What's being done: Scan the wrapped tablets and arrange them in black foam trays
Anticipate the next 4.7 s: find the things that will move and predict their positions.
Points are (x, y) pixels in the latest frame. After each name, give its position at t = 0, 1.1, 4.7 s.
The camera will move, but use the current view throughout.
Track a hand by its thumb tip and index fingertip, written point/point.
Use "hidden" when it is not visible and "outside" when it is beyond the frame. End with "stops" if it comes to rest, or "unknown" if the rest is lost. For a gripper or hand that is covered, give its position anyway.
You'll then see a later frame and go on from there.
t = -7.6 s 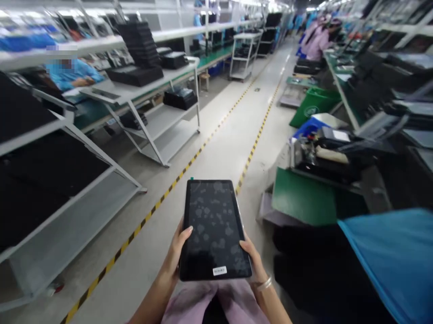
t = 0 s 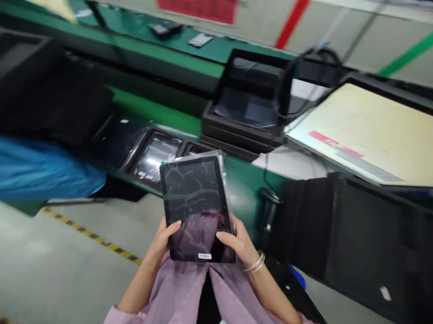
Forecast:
stack of wrapped tablets with wrinkled film: (197, 209) outside hidden
right hand: (215, 234)/(211, 218) outside unknown

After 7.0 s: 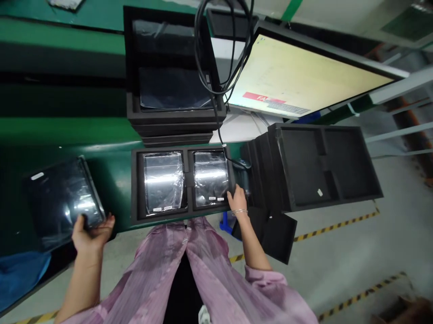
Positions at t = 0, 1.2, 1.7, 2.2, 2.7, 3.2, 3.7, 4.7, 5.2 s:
stack of wrapped tablets with glossy film: (64, 201) (51, 239) (51, 239) (51, 239) (51, 239) (51, 239) (51, 239) hidden hidden
black foam tray with two wrapped tablets: (184, 183) (186, 187) (177, 172) (90, 171) (154, 89) (163, 100) (139, 116) (139, 123) (152, 114)

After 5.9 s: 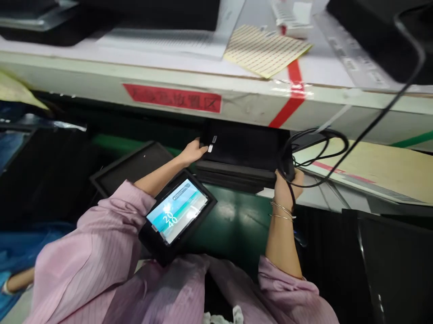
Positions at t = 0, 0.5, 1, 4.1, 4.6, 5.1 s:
stack of wrapped tablets with glossy film: hidden hidden hidden hidden (141, 226) (186, 229)
black foam tray with two wrapped tablets: (244, 148) (242, 135) (242, 135) hidden hidden hidden
black foam tray with one lit tablet: (156, 198) (156, 198) (153, 198) (215, 153) (251, 144) (243, 141)
left hand: (208, 146)/(207, 140) (142, 180)/(144, 171) (123, 212)/(120, 222) unknown
right hand: (280, 169)/(287, 169) (267, 194)/(279, 189) (181, 225)/(185, 224) (231, 189)/(238, 185) (242, 160)/(246, 167) (208, 226)/(213, 230)

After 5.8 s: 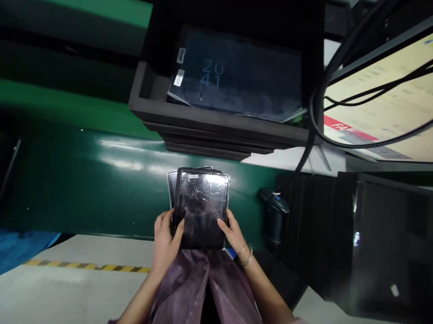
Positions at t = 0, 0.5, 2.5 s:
stack of wrapped tablets with glossy film: (200, 208) (201, 207) (189, 220)
left hand: (183, 223)/(177, 212) (190, 211)/(174, 201) (177, 218)/(170, 201)
right hand: (218, 218)/(218, 208) (219, 216)/(220, 204) (169, 199)/(167, 193)

